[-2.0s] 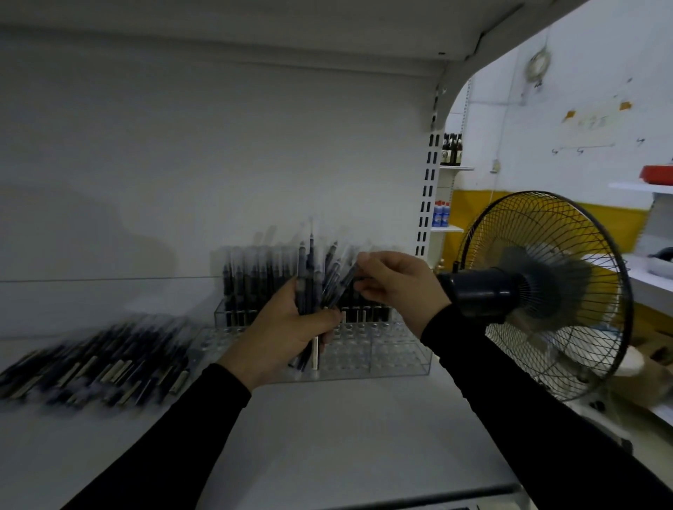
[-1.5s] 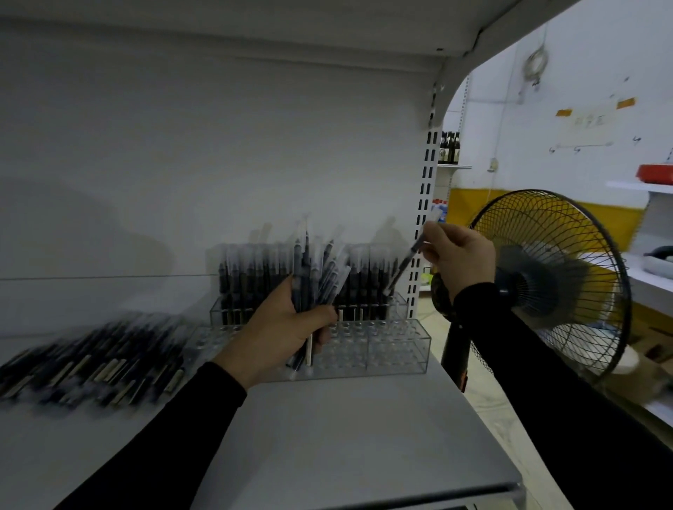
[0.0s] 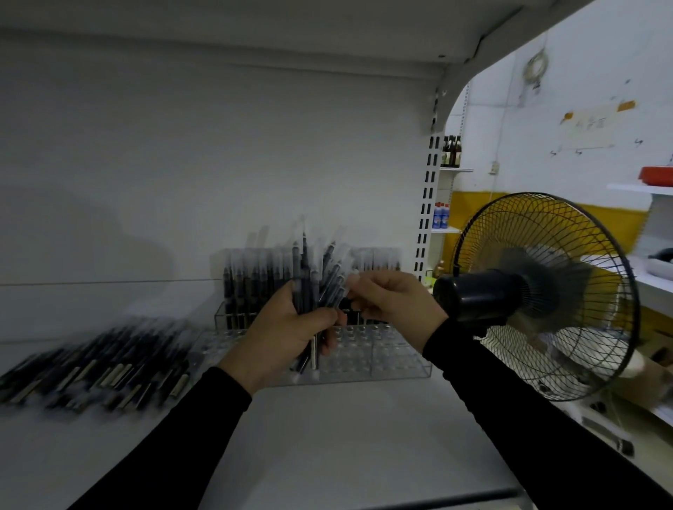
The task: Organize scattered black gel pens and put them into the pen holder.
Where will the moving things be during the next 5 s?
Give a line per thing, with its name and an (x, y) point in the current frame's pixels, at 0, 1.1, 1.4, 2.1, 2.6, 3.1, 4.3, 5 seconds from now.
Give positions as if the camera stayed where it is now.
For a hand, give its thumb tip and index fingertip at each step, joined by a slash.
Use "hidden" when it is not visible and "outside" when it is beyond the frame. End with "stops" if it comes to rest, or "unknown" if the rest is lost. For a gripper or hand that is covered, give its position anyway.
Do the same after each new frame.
bunch of black gel pens: (311, 292) (309, 293) (310, 294) (297, 297) (161, 303) (122, 300) (144, 306) (120, 300)
black gel pen: (334, 300) (404, 277) (402, 292) hidden hidden hidden hidden hidden
black gel pen: hidden hidden hidden (319, 300) (299, 282) (219, 285) (202, 326) hidden
black gel pen: hidden hidden hidden hidden hidden hidden (181, 301) (215, 288)
left hand: (337, 311)/(335, 305) (331, 308)/(326, 305) (334, 306)/(329, 307) (326, 313)/(323, 311) (191, 298)/(198, 310) (155, 300)/(145, 308) (183, 315)/(178, 325) (154, 305)/(158, 298)
right hand: (348, 276)/(345, 295) (411, 247)/(405, 251) (405, 265)/(403, 271) (332, 275)/(328, 298) (318, 241)/(313, 246) (227, 250)/(227, 247) (198, 270)/(202, 296) (223, 256)/(224, 256)

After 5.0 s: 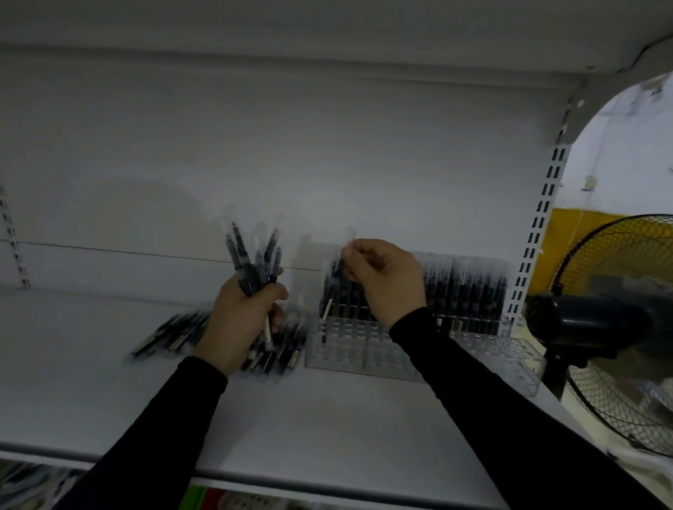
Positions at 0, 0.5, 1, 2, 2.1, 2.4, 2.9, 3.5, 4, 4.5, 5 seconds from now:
bunch of black gel pens: (258, 279) (264, 278) (276, 283) (253, 278) (253, 278) (259, 276) (263, 276) (282, 290) (265, 281) (266, 276) (271, 278)
black gel pen: (338, 278) (325, 308) hidden hidden hidden hidden hidden hidden hidden hidden hidden
black gel pen: hidden hidden (305, 283) (333, 282) (334, 283) (328, 303) (325, 311) hidden hidden hidden hidden
black gel pen: hidden hidden hidden hidden hidden hidden hidden (302, 308) (334, 266) (348, 273) (339, 294)
left hand: (283, 286)/(285, 281) (288, 284)/(295, 298) (299, 292)/(311, 304) (282, 273)/(264, 298) (282, 273)/(266, 298) (285, 273)/(269, 300) (294, 275)/(285, 299) (314, 300)/(324, 314) (293, 282)/(298, 296) (288, 277)/(294, 294) (288, 274)/(296, 294)
right hand: (348, 250)/(347, 250) (325, 278)/(328, 280) (324, 263)/(324, 273) (348, 248)/(342, 254) (346, 248)/(342, 253) (334, 270)/(333, 280) (327, 282)/(325, 287) (324, 280)/(319, 292) (377, 229)/(371, 234) (370, 231)/(366, 237) (349, 257)/(346, 265)

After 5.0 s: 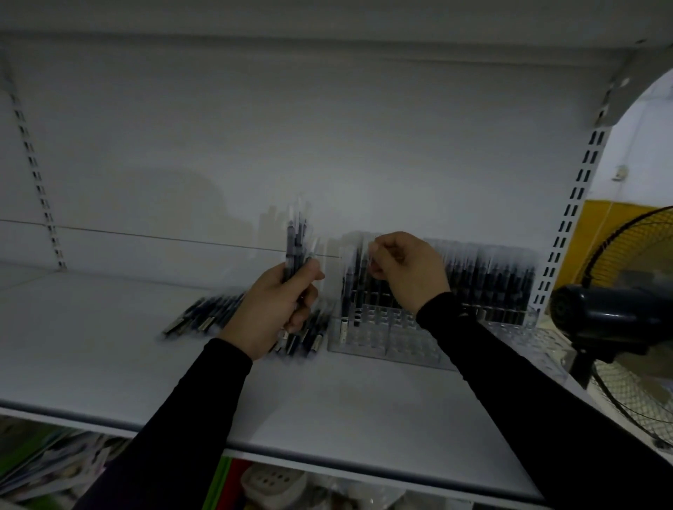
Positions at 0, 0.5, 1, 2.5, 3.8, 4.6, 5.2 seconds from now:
bunch of black gel pens: (297, 263) (309, 266) (313, 270) (309, 263) (306, 267) stops
black gel pen: (364, 280) (360, 298) (360, 298) hidden hidden hidden hidden
black gel pen: hidden hidden (358, 254) (376, 282) hidden hidden hidden
black gel pen: hidden hidden hidden hidden (372, 261) (366, 285) hidden
black gel pen: hidden hidden hidden hidden (325, 257) (330, 261) (368, 241)
left hand: (314, 259)/(321, 279) (326, 276)/(339, 283) (332, 281)/(343, 287) (331, 277)/(318, 286) (329, 272)/(313, 285) (334, 276)/(315, 287) (329, 269)/(323, 289)
right hand: (373, 244)/(371, 251) (378, 233)/(374, 242) (386, 221)/(376, 234) (389, 246)/(383, 250) (387, 235)/(382, 237) (377, 243)/(375, 256) (396, 215)/(385, 224)

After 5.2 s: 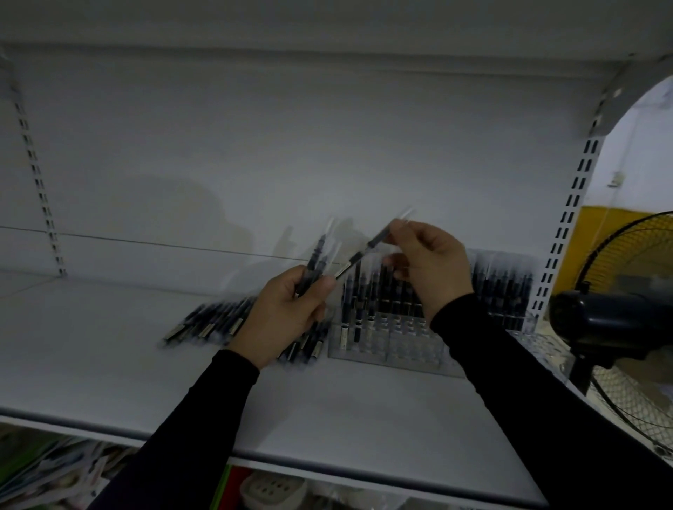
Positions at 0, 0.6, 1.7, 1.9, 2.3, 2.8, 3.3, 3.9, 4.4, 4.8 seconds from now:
bunch of black gel pens: (311, 276) (310, 274) (322, 280) (326, 281) hidden hidden hidden hidden hidden hidden
black gel pen: (368, 248) (372, 272) hidden hidden hidden hidden hidden hidden hidden hidden
black gel pen: hidden hidden hidden (338, 283) (397, 243) (385, 272) (375, 299) (373, 313) (373, 313) hidden
black gel pen: hidden hidden hidden hidden (313, 267) (315, 265) (317, 265) (326, 266) (362, 267) (397, 282)
left hand: (330, 276)/(324, 295) (325, 273)/(327, 292) (338, 280)/(335, 301) (340, 286)/(339, 303) (325, 275)/(321, 296) (319, 276)/(323, 285) (321, 279)/(322, 289) (329, 281)/(327, 294) (334, 298)/(331, 295) (322, 342)/(300, 307)
right hand: (395, 223)/(385, 231) (385, 243)/(382, 246) (355, 257)/(354, 262) (351, 257)/(350, 270) (431, 211)/(423, 217) (402, 237)/(400, 240) (384, 263)/(382, 270) (380, 248)/(377, 254) (381, 239)/(382, 244) (412, 243)/(412, 245)

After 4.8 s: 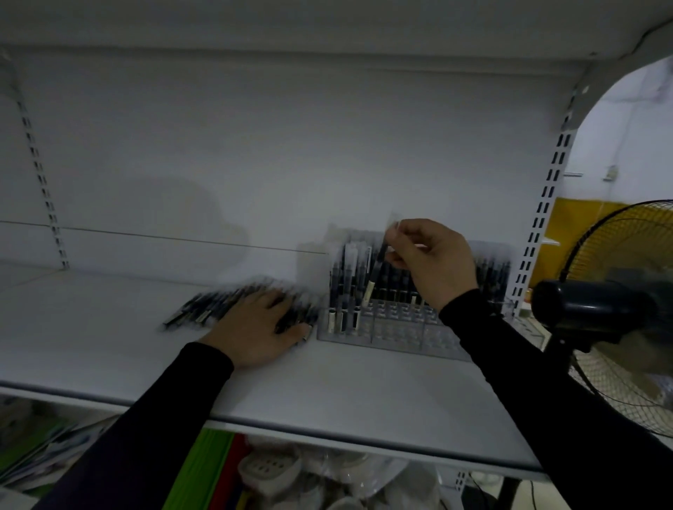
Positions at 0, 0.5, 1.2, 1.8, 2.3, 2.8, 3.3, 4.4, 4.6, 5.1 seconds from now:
bunch of black gel pens: hidden hidden hidden hidden (220, 294) (202, 302) (196, 285) (255, 284) (272, 283) (293, 274)
black gel pen: (377, 267) (362, 290) hidden hidden hidden hidden hidden hidden hidden hidden
black gel pen: hidden hidden hidden hidden hidden hidden hidden (349, 254) (395, 263) (389, 260)
left hand: (310, 324)/(292, 294) (307, 328)/(291, 303) (280, 306)/(262, 305) (250, 300)/(220, 295) (237, 307)/(220, 295) (223, 311)/(208, 298) (212, 300)/(208, 295) (270, 289)/(278, 286) (292, 287)/(296, 289) (314, 274)/(313, 272)
right hand: (391, 231)/(391, 232) (368, 252)/(370, 263) (311, 279)/(316, 284) (217, 330)/(264, 287) (219, 331)/(264, 288) (217, 331)/(261, 289) (220, 324)/(260, 291) (362, 232)/(355, 234) (404, 243)/(401, 242) (397, 242)/(398, 236)

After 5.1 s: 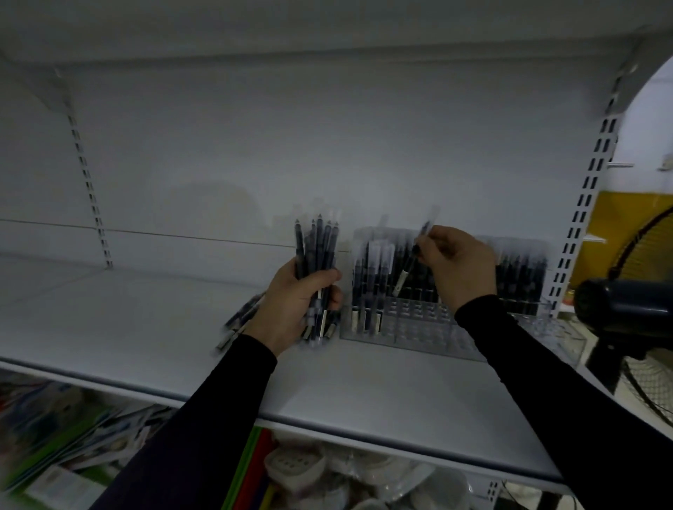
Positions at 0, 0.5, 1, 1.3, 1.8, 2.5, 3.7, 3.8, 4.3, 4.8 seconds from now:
bunch of black gel pens: (316, 271) (319, 275) (335, 280) (347, 284) (329, 276) (330, 277) (328, 278) (328, 279) (331, 278) (372, 280)
black gel pen: (413, 258) (395, 292) hidden hidden hidden hidden hidden hidden hidden hidden
black gel pen: hidden hidden (346, 311) (357, 311) (421, 268) (398, 290) hidden hidden hidden hidden
black gel pen: hidden hidden hidden hidden hidden hidden (408, 268) (404, 276) (396, 294) hidden
black gel pen: hidden hidden hidden hidden hidden hidden (335, 310) (335, 311) (343, 309) (383, 314)
left hand: (337, 272)/(336, 270) (337, 274)/(339, 273) (350, 287)/(355, 284) (360, 295)/(369, 287) (350, 287)/(344, 286) (347, 289)/(349, 285) (347, 285)/(350, 286) (348, 286)/(351, 287) (348, 287)/(355, 288) (392, 291)/(399, 283)
right hand: (421, 239)/(423, 233) (396, 276)/(398, 269) (372, 270)/(369, 274) (374, 270)/(371, 284) (445, 233)/(439, 231) (400, 265)/(405, 263) (421, 242)/(420, 239) (412, 249)/(411, 250) (396, 270)/(401, 276) (403, 278)/(396, 285)

